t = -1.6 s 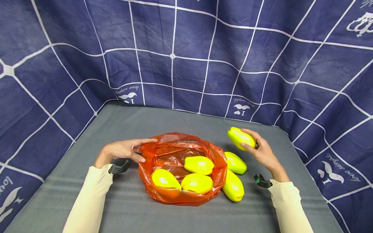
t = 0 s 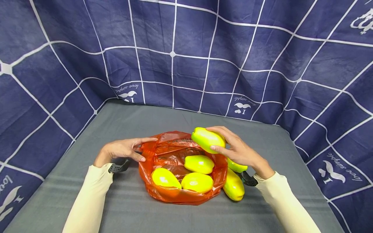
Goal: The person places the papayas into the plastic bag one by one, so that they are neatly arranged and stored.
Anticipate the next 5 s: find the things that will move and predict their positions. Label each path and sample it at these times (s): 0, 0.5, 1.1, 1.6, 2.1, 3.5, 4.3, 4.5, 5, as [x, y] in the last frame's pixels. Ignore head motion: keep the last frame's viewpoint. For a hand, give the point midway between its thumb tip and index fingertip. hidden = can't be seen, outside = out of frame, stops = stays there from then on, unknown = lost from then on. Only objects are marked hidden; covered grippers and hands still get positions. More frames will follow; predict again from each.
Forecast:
yellow-green papaya: [208, 140] [189, 149] [176, 157] [171, 163] stops
right hand: [207, 140] [186, 149] [172, 159] [167, 163] [165, 166] [188, 142] [229, 142] [235, 146] [238, 153]

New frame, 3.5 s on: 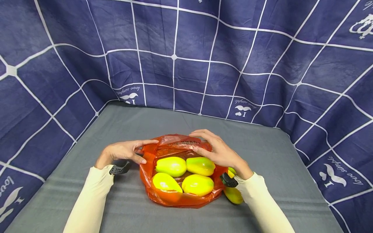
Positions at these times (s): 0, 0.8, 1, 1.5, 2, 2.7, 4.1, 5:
right hand: [189, 144] [230, 144] [235, 148] [238, 156] [235, 159] [234, 160] [234, 160] [237, 156]

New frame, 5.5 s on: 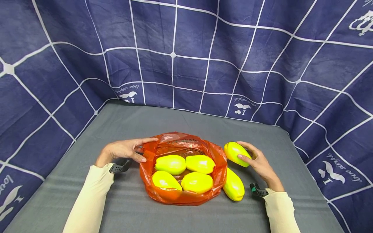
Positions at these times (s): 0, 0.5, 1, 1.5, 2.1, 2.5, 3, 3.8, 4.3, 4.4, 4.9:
yellow-green papaya: [237, 154] [234, 146] [228, 141] [212, 141] [199, 146] stops
right hand: [237, 150] [234, 142] [226, 138] [208, 139] [194, 143] [193, 144] [192, 146] [197, 143] [206, 144] [210, 145] [231, 155]

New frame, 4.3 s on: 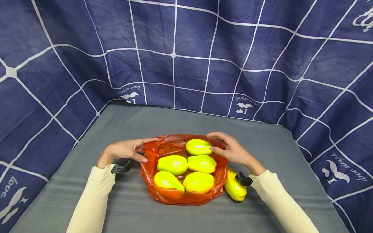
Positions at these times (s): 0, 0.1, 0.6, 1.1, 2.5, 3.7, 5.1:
yellow-green papaya: [235, 186] [235, 186] [235, 186] [235, 186] [236, 185] [247, 173] [224, 146]
right hand: [208, 144] [211, 145] [232, 154] [245, 166] [237, 176] [246, 165] [219, 146]

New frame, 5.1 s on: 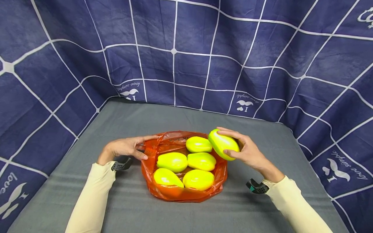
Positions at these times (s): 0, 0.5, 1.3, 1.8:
yellow-green papaya: [224, 144] [213, 138] [187, 136] [176, 140]
right hand: [219, 144] [207, 138] [181, 139] [170, 143]

